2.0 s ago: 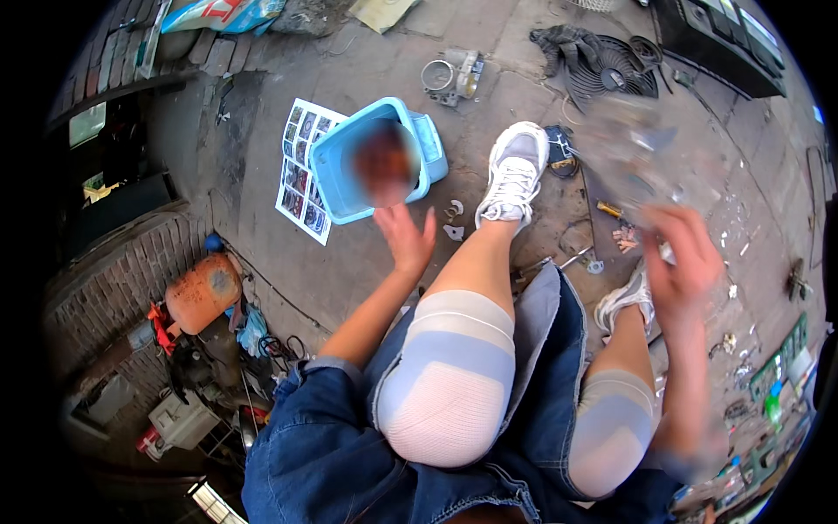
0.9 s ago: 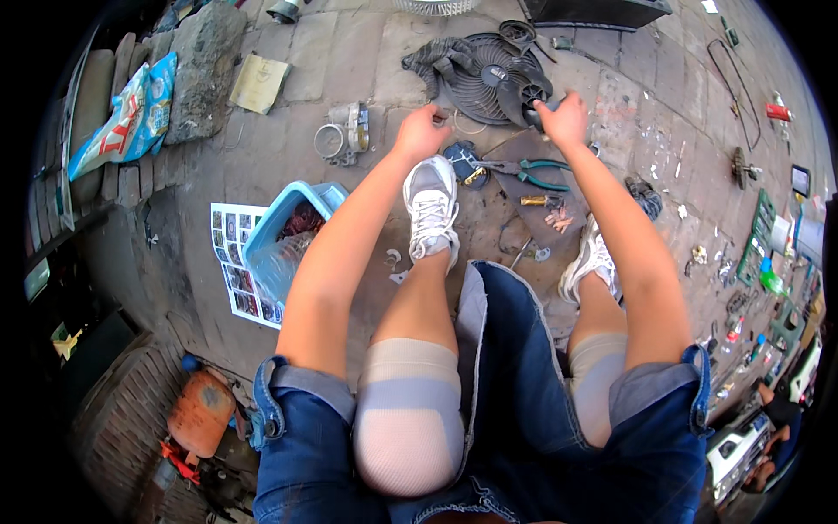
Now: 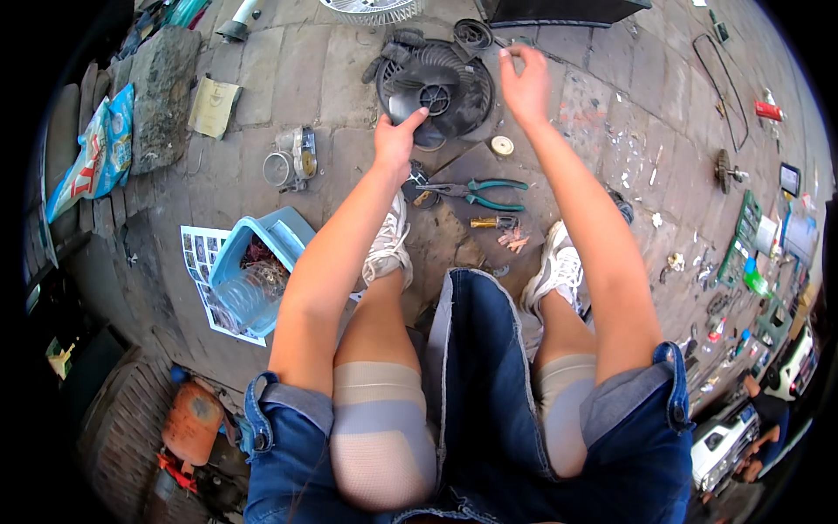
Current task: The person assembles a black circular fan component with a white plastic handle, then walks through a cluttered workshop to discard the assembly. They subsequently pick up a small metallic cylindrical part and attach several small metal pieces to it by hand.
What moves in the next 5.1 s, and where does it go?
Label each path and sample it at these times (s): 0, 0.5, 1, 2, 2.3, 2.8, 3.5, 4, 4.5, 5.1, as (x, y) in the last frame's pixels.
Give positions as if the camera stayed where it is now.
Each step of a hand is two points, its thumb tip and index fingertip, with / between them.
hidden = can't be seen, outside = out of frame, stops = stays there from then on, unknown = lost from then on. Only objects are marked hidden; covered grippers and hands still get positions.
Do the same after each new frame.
black fan grille: (441, 90) (441, 90) (441, 90) (419, 100) (419, 103) (422, 110) (416, 440) (434, 166) (508, 91) (495, 68)
dark fan blade: (427, 100) (410, 115) (408, 128) (414, 122) (416, 123) (418, 138) (372, 436) (383, 228) (493, 102) (398, 135)
black round plastic motor cover: (473, 34) (473, 43) (411, 108) (420, 107) (422, 107) (420, 113) (308, 276) (320, 140) (415, 120) (337, 235)
small white round cap: (501, 145) (501, 145) (474, 130) (428, 105) (431, 107) (423, 96) (319, 28) (443, 19) stops
left hand: (423, 111)/(411, 110) (400, 122)/(387, 127) (395, 110)/(387, 123) (414, 115)/(392, 121) (406, 111)/(392, 120) (402, 114)/(394, 108) (274, 339)/(309, 261) (296, 131)/(315, 111) (392, 103)/(389, 101) (316, 208)/(325, 170)
right hand: (498, 56)/(505, 52) (476, 64)/(477, 45) (434, 121)/(435, 104) (435, 94)/(462, 60) (440, 122)/(469, 76) (434, 127)/(473, 83) (359, 402)/(571, 215) (361, 156)/(468, 88) (457, 109)/(508, 96) (563, 141)/(553, 128)

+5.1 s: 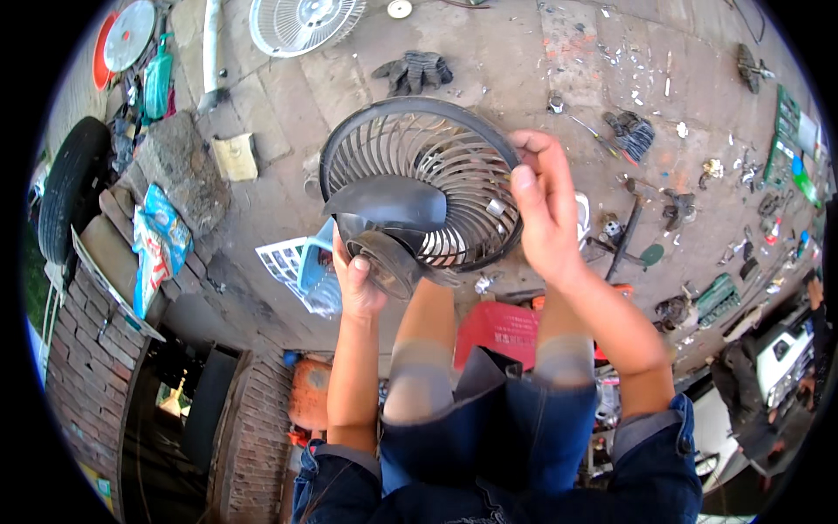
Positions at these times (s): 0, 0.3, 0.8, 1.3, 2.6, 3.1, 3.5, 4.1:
black fan grille: (422, 183) (369, 342) outside hidden hidden hidden (112, 476) hidden
dark fan blade: (389, 216) (342, 352) outside hidden hidden hidden (115, 479) (65, 181)
black round plastic motor cover: (382, 262) (345, 398) outside hidden hidden hidden (142, 502) (70, 230)
left hand: (361, 261)/(357, 209) (313, 409)/(309, 319) outside unknown
right hand: (516, 169)/(513, 142) (453, 377)/(477, 318) unknown

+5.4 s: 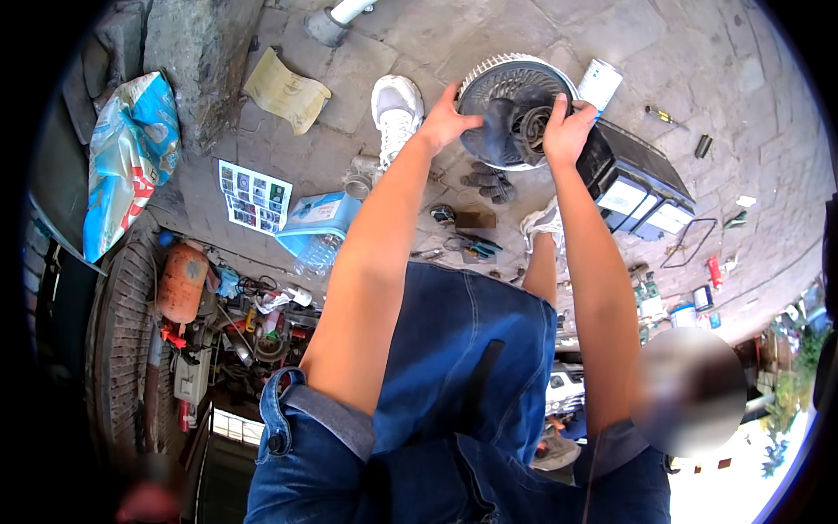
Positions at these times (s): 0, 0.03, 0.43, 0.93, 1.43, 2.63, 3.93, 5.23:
black fan grille: (517, 111) (517, 113) (456, 154) (306, 120) (301, 100) hidden hidden hidden
dark fan blade: (508, 128) (508, 130) (448, 178) (294, 153) (265, 135) hidden hidden hidden
black round plastic motor cover: (534, 130) (533, 132) (473, 176) (304, 163) (269, 171) hidden hidden hidden
white fan grille: (513, 68) (513, 68) (460, 75) (331, 41) (299, 28) hidden hidden hidden
white plastic fan pole: (347, 13) (347, 13) (347, 13) (347, 13) outside hidden hidden hidden
left hand: (483, 121)/(464, 86) (480, 122)/(463, 87) (409, 184)/(401, 136) (261, 184)/(268, 147) (237, 181)/(252, 158) unknown
right hand: (559, 98)/(578, 105) (557, 98)/(577, 105) (514, 119)/(563, 102) outside outside (819, 311)/(826, 290) unknown

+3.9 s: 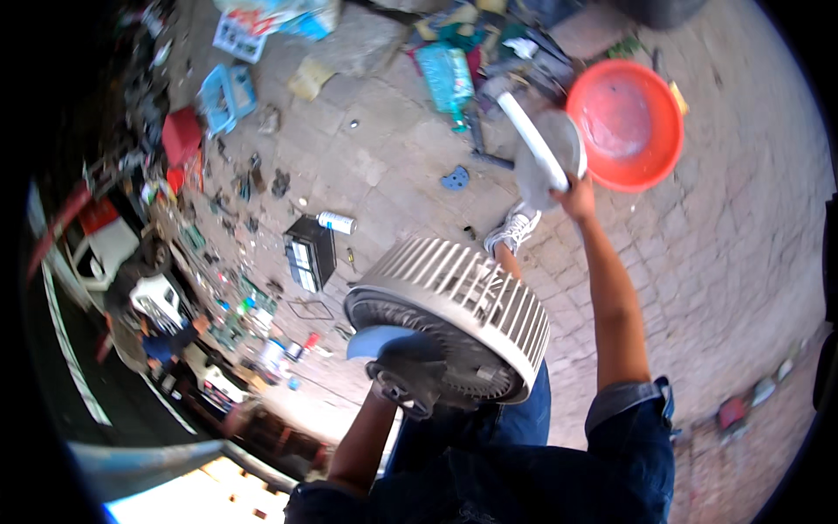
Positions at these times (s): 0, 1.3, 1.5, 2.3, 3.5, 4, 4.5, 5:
black fan grille: (439, 347) (371, 449) (390, 455) (380, 461) (336, 454) (329, 452) (320, 451) (306, 443)
dark fan blade: (399, 356) (379, 453) (397, 460) (384, 464) (338, 456) (331, 455) (322, 453) (308, 445)
black round plastic motor cover: (403, 385) (377, 454) (400, 464) (387, 467) (340, 458) (333, 457) (324, 455) (309, 447)
white fan grille: (458, 295) (347, 425) (370, 431) (367, 446) (328, 445) (324, 444) (316, 443) (303, 437)
white plastic fan pole: (530, 138) (405, 230) (338, 251) (339, 340) (306, 373) (294, 389) (297, 397) (290, 387)
white round fan base: (550, 160) (378, 268) (319, 295) (308, 368) (290, 391) (284, 404) (288, 410) (280, 407)
left hand: (385, 340)/(416, 329) (392, 464)/(388, 453) (408, 469)/(404, 457) (391, 469)/(386, 460) (341, 459)/(339, 453) (331, 456)/(330, 451) (322, 455)/(322, 450) (309, 446)/(307, 443)
right hand: (553, 193)/(564, 172) (426, 302)/(416, 268) (337, 316)/(321, 289) (331, 376)/(320, 360) (302, 396)/(296, 389) (290, 404)/(286, 399) (293, 412)/(289, 407) (288, 401)/(282, 396)

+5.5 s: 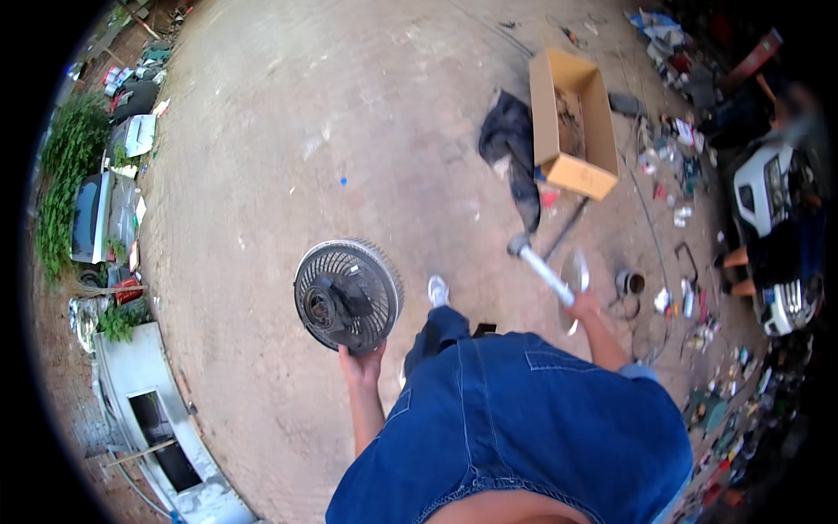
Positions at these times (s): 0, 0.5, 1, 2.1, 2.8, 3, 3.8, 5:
black fan grille: (346, 297) (350, 86) (372, 6) outside outside outside outside outside
dark fan blade: (335, 304) (344, 88) (367, 7) outside outside outside outside outside
black round plastic motor cover: (322, 305) (333, 87) (359, 5) outside outside outside outside outside
white fan grille: (376, 258) (379, 68) outside outside outside outside outside outside
white plastic fan pole: (547, 275) (526, 128) (500, 36) outside outside outside outside outside
white round fan base: (574, 291) (550, 139) (518, 42) outside outside outside outside outside
left hand: (340, 335)/(354, 321) (335, 105)/(348, 104) (359, 15)/(369, 18) outside outside outside outside outside
right hand: (563, 308)/(572, 296) (540, 235)/(554, 235) (508, 51)/(517, 50) outside outside outside outside outside

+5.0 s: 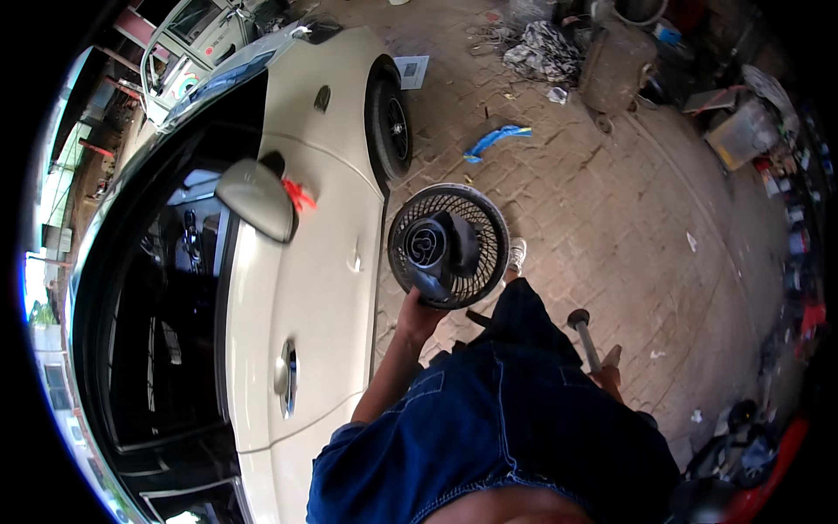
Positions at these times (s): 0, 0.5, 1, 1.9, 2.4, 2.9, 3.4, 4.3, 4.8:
black fan grille: (446, 248) (432, 80) (407, 6) outside outside outside outside outside outside
dark fan blade: (439, 252) (426, 84) (403, 8) outside outside outside outside outside outside
black round plastic motor cover: (426, 244) (414, 81) (395, 6) outside outside outside outside outside hidden
white fan grille: (482, 200) (440, 46) outside outside outside outside outside outside outside
white plastic fan pole: (589, 347) (550, 102) (538, 70) outside outside outside outside hidden hidden
white round fan base: (610, 364) (578, 113) (562, 68) outside outside outside outside hidden hidden
left hand: (422, 279)/(440, 271) (414, 98)/(430, 102) (394, 15)/(404, 18) outside outside outside outside outside outside
right hand: (586, 376)/(601, 372) (569, 124)/(579, 118) (547, 81)/(560, 81) outside outside outside outside outside outside

